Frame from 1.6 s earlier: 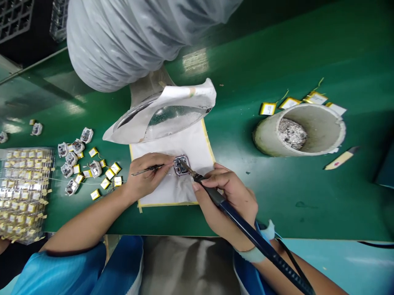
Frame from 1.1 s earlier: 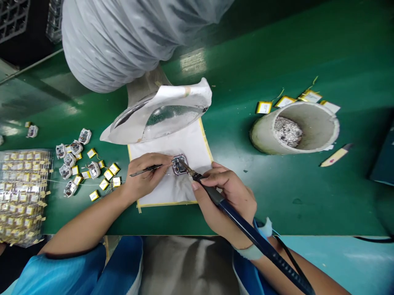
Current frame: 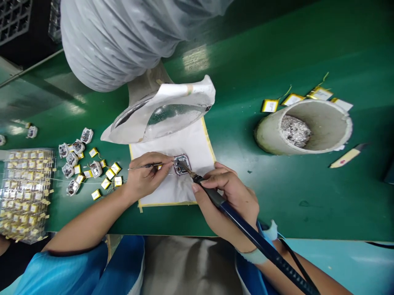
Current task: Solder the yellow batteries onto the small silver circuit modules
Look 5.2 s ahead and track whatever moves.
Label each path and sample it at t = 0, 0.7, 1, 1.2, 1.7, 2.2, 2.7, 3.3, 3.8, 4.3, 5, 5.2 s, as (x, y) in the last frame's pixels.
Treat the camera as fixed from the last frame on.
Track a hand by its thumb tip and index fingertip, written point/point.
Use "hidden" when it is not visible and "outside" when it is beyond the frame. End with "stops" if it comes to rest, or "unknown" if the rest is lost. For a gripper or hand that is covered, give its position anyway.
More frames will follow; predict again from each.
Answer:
soldering iron: (236, 218) (244, 216) (243, 214) (244, 214) (238, 215) (236, 214) (255, 216) (277, 218) (247, 188) (254, 200) (267, 223) (254, 230)
metal tweezers: (150, 166) (146, 163) (141, 161) (142, 160) (151, 159) (152, 158) (151, 156) (195, 171) (81, 121) (112, 143) (165, 179) (160, 186)
silver circuit module: (182, 165) (182, 165) (182, 165) (182, 165) (182, 165) (182, 165) (182, 165) (187, 175) (78, 125) (67, 120) stops
silver circuit module: hidden hidden hidden hidden (127, 96) (127, 96) (127, 96) (127, 96) (127, 96) (116, 131) (182, 168) (182, 168)
yellow battery: hidden (166, 169) (165, 170) (165, 170) hidden hidden hidden hidden hidden (67, 131) stops
thin solder wire: (85, 182) (85, 182) (85, 182) (85, 182) (85, 182) (85, 182) (85, 182) hidden hidden hidden hidden (87, 198)
left hand: (171, 164)/(172, 163) (168, 162)/(166, 157) (165, 160)/(162, 154) (165, 158)/(162, 157) (173, 159)/(169, 164) (173, 158)/(167, 166) (170, 159)/(165, 166) (186, 178)/(188, 163) (91, 129)/(87, 118) (116, 138)/(114, 133) (168, 183)/(170, 176) (156, 182)/(164, 181)
right hand: (195, 182)/(204, 189) (200, 181)/(212, 187) (201, 180)/(211, 187) (201, 179)/(212, 187) (196, 178)/(207, 185) (195, 177)/(205, 185) unknown

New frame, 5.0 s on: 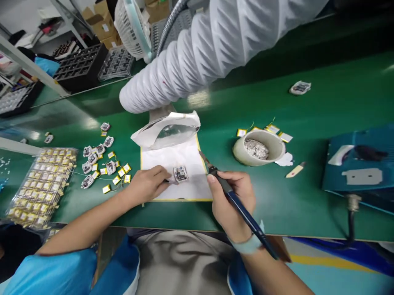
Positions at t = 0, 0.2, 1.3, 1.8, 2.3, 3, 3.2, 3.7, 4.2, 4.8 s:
soldering iron: (237, 204) (228, 209) (220, 201) (220, 202) (219, 203) (222, 202) (227, 202) (227, 205) (228, 205) (231, 206)
metal tweezers: (167, 179) (163, 183) (171, 176) (171, 176) (172, 176) (177, 191) (129, 179) (130, 171) (137, 169) (155, 166)
silver circuit module: (111, 167) (111, 167) (111, 167) (111, 167) (111, 167) (111, 167) (111, 167) (129, 166) (133, 163) (140, 157)
yellow battery: (127, 179) (127, 179) (127, 179) (127, 179) (127, 179) (127, 179) (127, 179) (127, 179) (127, 179) (160, 168)
thin solder wire: hidden (107, 182) (115, 171) (115, 171) (115, 171) (157, 189) stops
left hand: (169, 182)/(171, 177) (161, 179)/(166, 180) (172, 170)/(174, 170) (172, 170)/(174, 170) (171, 169)/(174, 169) (172, 184)/(172, 183) (138, 179)/(137, 173) (136, 176)/(132, 161) (142, 168)/(142, 155) (159, 168)/(162, 164)
right hand: (209, 175)/(217, 176) (195, 182)/(202, 182) (192, 178)/(198, 182) (191, 179)/(197, 183) (191, 180)/(197, 184) (195, 182)/(202, 186) (198, 184)/(207, 188) (196, 178)/(205, 181) (197, 179)/(204, 182) (200, 179)/(208, 182)

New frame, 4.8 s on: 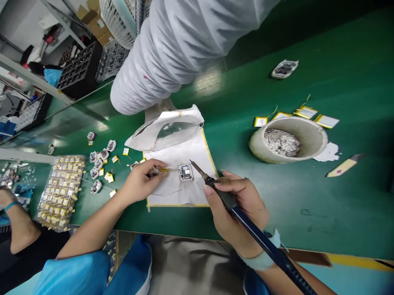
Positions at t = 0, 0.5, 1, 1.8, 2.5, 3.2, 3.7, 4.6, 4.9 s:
soldering iron: (245, 220) (238, 213) (235, 212) (231, 216) stops
metal tweezers: (157, 170) (159, 164) (157, 171) (158, 170) (159, 169) (159, 176) (163, 189) (160, 181) (161, 184)
left hand: (162, 172)/(164, 167) (166, 166)/(170, 159) (178, 171)/(179, 166) (178, 169)/(179, 171) (177, 169)/(178, 169) (177, 172)/(180, 169) (177, 178)/(182, 175) (180, 175)/(180, 171) (178, 175)/(181, 172)
right hand: (205, 186)/(214, 189) (203, 182)/(211, 185) (201, 182)/(208, 186) (197, 185)/(204, 189) stops

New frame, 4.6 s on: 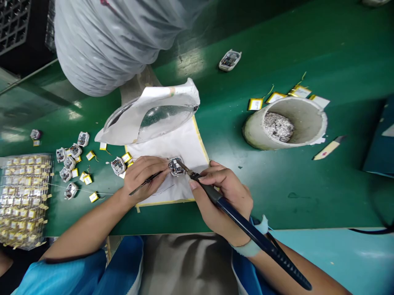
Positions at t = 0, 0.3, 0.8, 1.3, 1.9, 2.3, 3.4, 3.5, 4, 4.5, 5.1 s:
soldering iron: (234, 215) (232, 215) (228, 215) (248, 218) (240, 215) (233, 214) (246, 216) (249, 217) (235, 203) (234, 208) (265, 222)
metal tweezers: (148, 180) (149, 183) (150, 184) (143, 178) (147, 173) (144, 170) (145, 167) (141, 169) (133, 183) (146, 179) (160, 175)
silver circuit module: (176, 166) (176, 166) (176, 166) (176, 166) (176, 166) (176, 166) (176, 166) (176, 166) (124, 175) (59, 129) (59, 129)
silver circuit module: (118, 166) (118, 166) (118, 166) (118, 166) (118, 166) (118, 166) (118, 166) (118, 166) (119, 168) (119, 170) (145, 170)
yellow battery: hidden hidden hidden hidden (143, 189) hidden hidden (155, 178) (88, 143) (51, 124) (51, 124)
left hand: (170, 170)/(170, 168) (168, 170)/(171, 169) (167, 172)/(172, 169) (158, 171)/(163, 166) (155, 172)/(164, 162) (163, 166)/(163, 162) (161, 165)/(163, 162) (155, 166)/(162, 161) (137, 181)/(136, 169) (116, 175)/(120, 161) (158, 179)/(160, 164)
right hand: (193, 180)/(201, 185) (192, 180)/(200, 186) (189, 180)/(197, 185) (203, 177)/(213, 183) (197, 178)/(206, 183) (191, 179)/(199, 185) (202, 176)/(212, 183) (203, 175)/(213, 181) (202, 180)/(215, 183) (198, 181)/(210, 185) (225, 185)/(234, 187)

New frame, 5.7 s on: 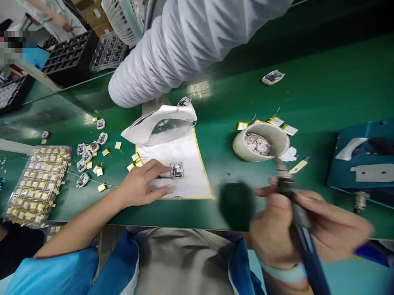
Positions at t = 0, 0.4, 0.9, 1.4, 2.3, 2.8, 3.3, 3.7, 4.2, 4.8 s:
soldering iron: (305, 238) (246, 213) (219, 205) (217, 206) (219, 206) (222, 209) (219, 205) (220, 206) (219, 208) (215, 209)
metal tweezers: (161, 176) (156, 176) (163, 177) (164, 177) (131, 157) (153, 169) (153, 164) stops
yellow battery: (135, 157) (135, 157) (135, 157) (135, 157) (136, 156) (162, 171) (163, 169) hidden hidden hidden
thin solder wire: (114, 185) (114, 174) (117, 169) (117, 169) (120, 178) stops
left hand: (171, 189)/(171, 171) (160, 174)/(161, 175) (164, 170)/(166, 172) (164, 171)/(167, 173) (138, 157)/(135, 156) (160, 168)/(161, 165) (166, 164)/(168, 161) (170, 166)/(171, 163) (171, 166)/(171, 165) (171, 167)/(171, 168)
right hand: (256, 188)/(275, 194) (209, 180)/(222, 185) (188, 179)/(195, 184) (187, 180)/(193, 184) (189, 179)/(199, 183) (192, 178)/(201, 182) (190, 179)/(197, 183) (190, 179)/(196, 184) (189, 180)/(195, 184) (186, 182)/(192, 186)

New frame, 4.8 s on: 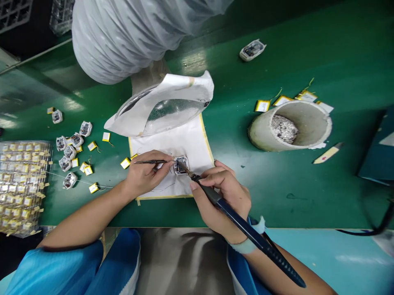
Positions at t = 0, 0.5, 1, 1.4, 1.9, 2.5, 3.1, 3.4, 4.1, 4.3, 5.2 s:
soldering iron: (234, 216) (239, 214) (236, 214) (235, 214) (242, 214) (239, 215) (235, 214) (241, 214) (252, 215) (235, 197) (244, 215)
metal tweezers: (152, 161) (149, 159) (151, 161) (152, 160) (147, 168) (153, 160) (155, 161) (156, 161) (173, 179) (118, 166) (100, 138)
silver circuit module: (181, 165) (181, 165) (181, 165) (181, 165) (181, 165) (181, 165) (181, 165) (181, 165) (179, 171) (120, 157) (76, 107)
silver circuit module: (86, 129) (86, 129) (86, 129) (86, 129) (86, 129) (86, 129) (86, 129) (86, 129) (86, 129) (86, 129) (108, 130)
left hand: (172, 162)/(172, 164) (169, 160)/(170, 157) (172, 160)/(171, 164) (172, 161)/(172, 163) (169, 173)/(171, 171) (173, 161)/(172, 165) (173, 160)/(173, 164) (173, 160)/(175, 162) (175, 180)/(177, 168) (126, 162)/(126, 150) (112, 138)/(112, 129)
right hand: (193, 180)/(202, 187) (198, 179)/(207, 186) (195, 178)/(204, 186) (195, 179)/(204, 186) (200, 177)/(211, 184) (197, 179)/(207, 186) (192, 178)/(203, 185) (198, 178)/(208, 185) (210, 179)/(223, 185) (209, 180)/(220, 185) (207, 180)/(218, 187)

